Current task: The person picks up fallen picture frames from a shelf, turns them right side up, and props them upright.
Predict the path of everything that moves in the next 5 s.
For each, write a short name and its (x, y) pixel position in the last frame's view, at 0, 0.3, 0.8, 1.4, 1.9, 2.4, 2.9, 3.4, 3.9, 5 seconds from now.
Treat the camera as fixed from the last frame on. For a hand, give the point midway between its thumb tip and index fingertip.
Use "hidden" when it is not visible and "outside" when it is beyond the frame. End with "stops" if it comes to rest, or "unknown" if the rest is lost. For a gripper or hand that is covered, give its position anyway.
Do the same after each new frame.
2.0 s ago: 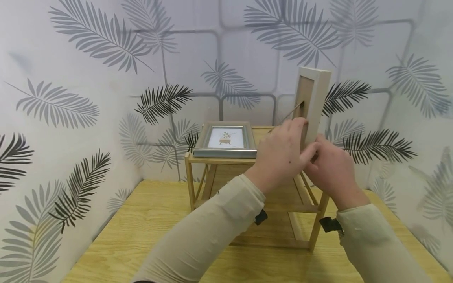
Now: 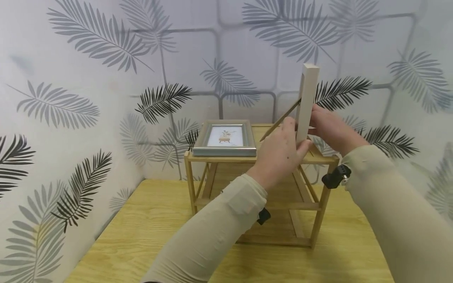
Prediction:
cream picture frame: (306, 106) (306, 106) (303, 105) (308, 107) (307, 106) (306, 106) (304, 106) (299, 106) (295, 108) (295, 108)
left hand: (298, 137) (297, 136) (296, 135) (293, 135) (285, 134) (278, 133) (271, 127) (265, 129) stops
right hand: (294, 112) (293, 115) (297, 111) (306, 112) (310, 119) (313, 122) (315, 123) (315, 125) (313, 127) (318, 127)

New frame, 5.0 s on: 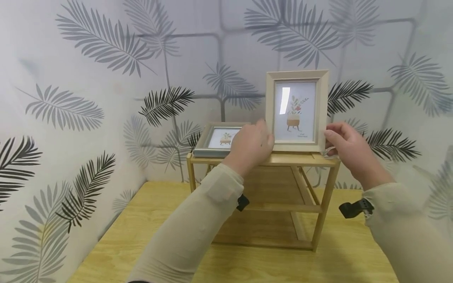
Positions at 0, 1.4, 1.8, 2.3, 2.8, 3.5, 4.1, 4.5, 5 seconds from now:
grey-blue picture frame: (226, 139) (226, 139) (226, 139) (225, 139) (225, 139) (226, 136) (226, 130) (226, 125) (226, 121)
left hand: (264, 134) (218, 131) (208, 129) (207, 132) (210, 140) (207, 134) (204, 129) stops
right hand: (319, 130) (261, 144) (251, 144) (251, 149) (249, 149) (245, 144) (245, 141) (247, 137) (249, 135)

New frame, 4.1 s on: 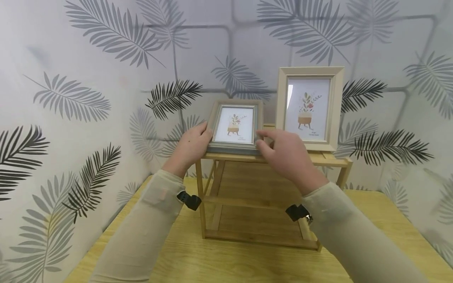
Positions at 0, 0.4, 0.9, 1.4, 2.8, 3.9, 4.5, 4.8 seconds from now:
grey-blue picture frame: (235, 127) (236, 121) (236, 116) (236, 110) (234, 108) stops
left hand: (212, 125) (212, 124) (211, 122) (211, 119) (212, 123) (214, 124) (224, 129) (242, 129)

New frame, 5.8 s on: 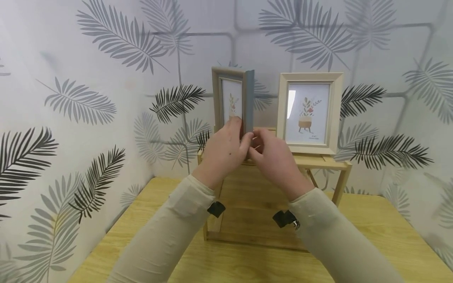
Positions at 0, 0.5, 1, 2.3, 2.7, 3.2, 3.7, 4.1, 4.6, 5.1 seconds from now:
left hand: (246, 132) (241, 133) (238, 134) (234, 132) (233, 132) (236, 132) stops
right hand: (247, 141) (246, 137) (245, 134) (242, 121) (240, 117) (239, 117) (241, 117) (243, 117) stops

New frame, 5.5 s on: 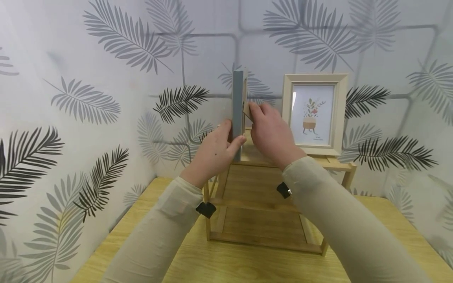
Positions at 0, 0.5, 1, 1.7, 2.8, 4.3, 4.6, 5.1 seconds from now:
right hand: (251, 116) (253, 115) (254, 115) (254, 115) (243, 140) (239, 148) (240, 148) (240, 144)

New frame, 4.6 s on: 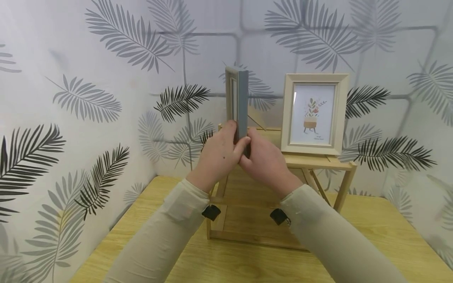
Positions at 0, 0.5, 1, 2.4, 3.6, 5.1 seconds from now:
grey-blue picture frame: (237, 112) (236, 112) (236, 111) (235, 110) (242, 110) (248, 109)
left hand: (244, 137) (245, 137) (239, 134) (224, 120) (222, 121) (225, 129)
right hand: (241, 147) (241, 143) (243, 142) (243, 140) (257, 129) (272, 133)

